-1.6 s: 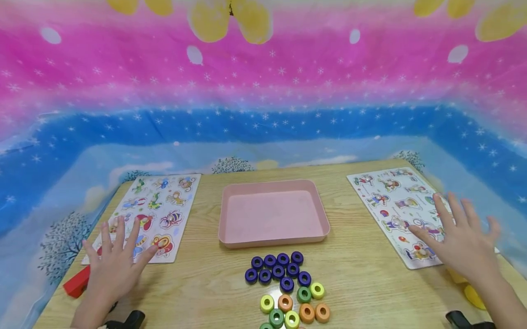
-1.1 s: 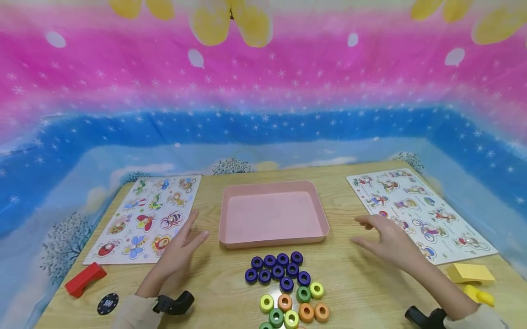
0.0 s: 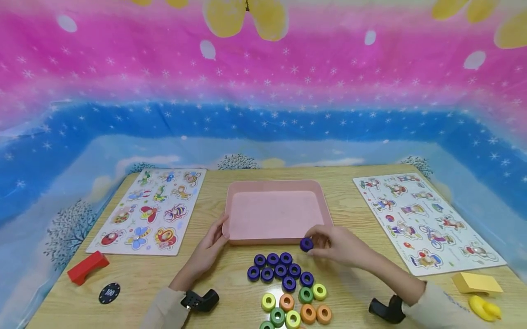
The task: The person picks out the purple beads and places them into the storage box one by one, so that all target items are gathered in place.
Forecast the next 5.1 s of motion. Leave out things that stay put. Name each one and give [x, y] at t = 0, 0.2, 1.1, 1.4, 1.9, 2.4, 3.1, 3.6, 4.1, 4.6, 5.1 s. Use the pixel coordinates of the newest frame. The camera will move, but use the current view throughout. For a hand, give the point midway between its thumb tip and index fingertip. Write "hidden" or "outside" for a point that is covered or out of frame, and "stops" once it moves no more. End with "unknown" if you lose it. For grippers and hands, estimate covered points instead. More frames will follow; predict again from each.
purple ring bead: [306, 244] [309, 220] [303, 227] stops
purple ring bead: [307, 279] [307, 279] [307, 279] [307, 279] [307, 278] [309, 245] [303, 215] stops
purple ring bead: [295, 271] [295, 271] [295, 271] [295, 271] [295, 271] [295, 271] [295, 271] [295, 271] [295, 271] [294, 270] [302, 218]
right hand: [308, 245] [311, 227] [310, 226] [310, 264] [309, 279] [310, 245] [304, 216] [307, 211] [303, 259] [296, 271] [304, 219]

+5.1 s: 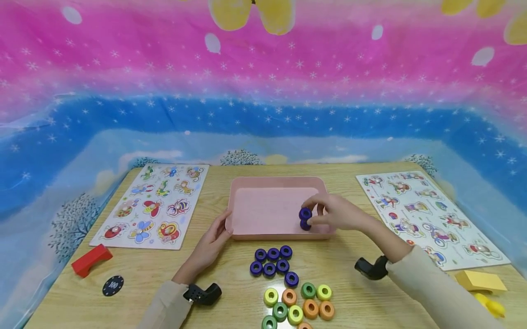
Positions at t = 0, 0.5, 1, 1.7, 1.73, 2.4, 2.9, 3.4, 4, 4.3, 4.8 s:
purple ring bead: [306, 214] [307, 197] [303, 200] stops
purple ring bead: [286, 252] [286, 252] [286, 252] [286, 252] [286, 252] [296, 260] [290, 220] [290, 225] stops
right hand: [307, 216] [308, 196] [307, 196] [295, 249] [295, 249] [297, 259] [291, 222] [291, 221] [298, 272] [292, 279] [295, 270]

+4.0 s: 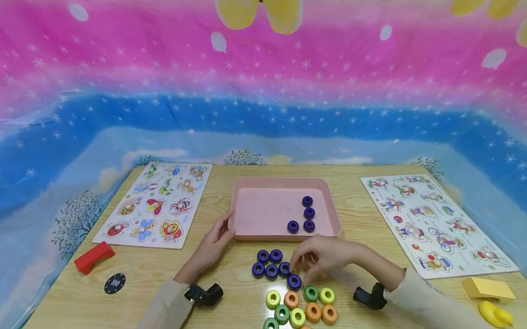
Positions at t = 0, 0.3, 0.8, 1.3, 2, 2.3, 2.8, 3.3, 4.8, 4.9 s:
purple ring bead: [294, 281] [293, 281] [297, 274] [296, 213] stops
purple ring bead: [285, 269] [285, 269] [285, 269] [285, 269] [285, 269] [285, 269] [285, 270] [294, 235] [293, 201] [293, 201]
right hand: [301, 275] [295, 281] [298, 272] [297, 213] [296, 209] [297, 241] [289, 269] [296, 235] [291, 216] [290, 232]

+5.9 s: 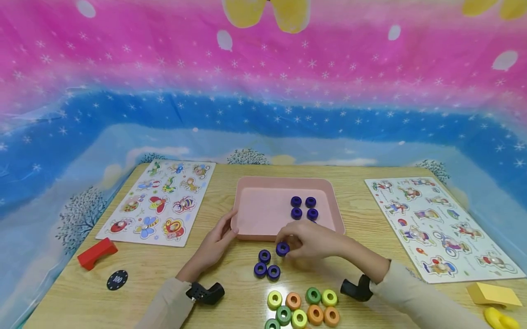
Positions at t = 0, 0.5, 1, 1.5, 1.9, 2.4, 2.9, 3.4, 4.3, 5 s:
purple ring bead: [282, 249] [281, 222] [280, 226] stops
purple ring bead: [273, 272] [273, 272] [273, 272] [273, 272] [274, 274] [284, 222] [282, 212] stops
purple ring bead: [264, 256] [264, 256] [264, 256] [264, 256] [264, 256] [264, 256] [264, 256] [264, 256] [271, 262] [285, 196]
right hand: [283, 248] [281, 222] [282, 223] [283, 267] [277, 275] [285, 225] [283, 210] [280, 214] [272, 264] [284, 198]

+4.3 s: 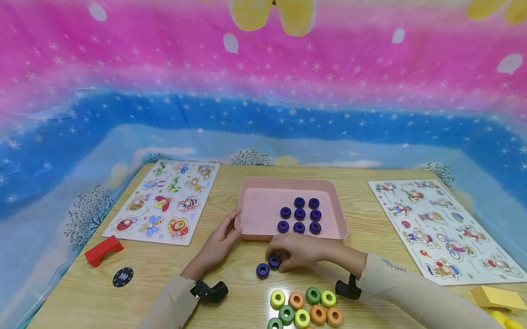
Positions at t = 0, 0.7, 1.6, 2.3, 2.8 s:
purple ring bead: [274, 261] [288, 196] [286, 201] stops
purple ring bead: [263, 271] [263, 271] [263, 271] [263, 270] [263, 249]
right hand: [275, 264] [287, 198] [286, 197] [266, 269] [266, 250]

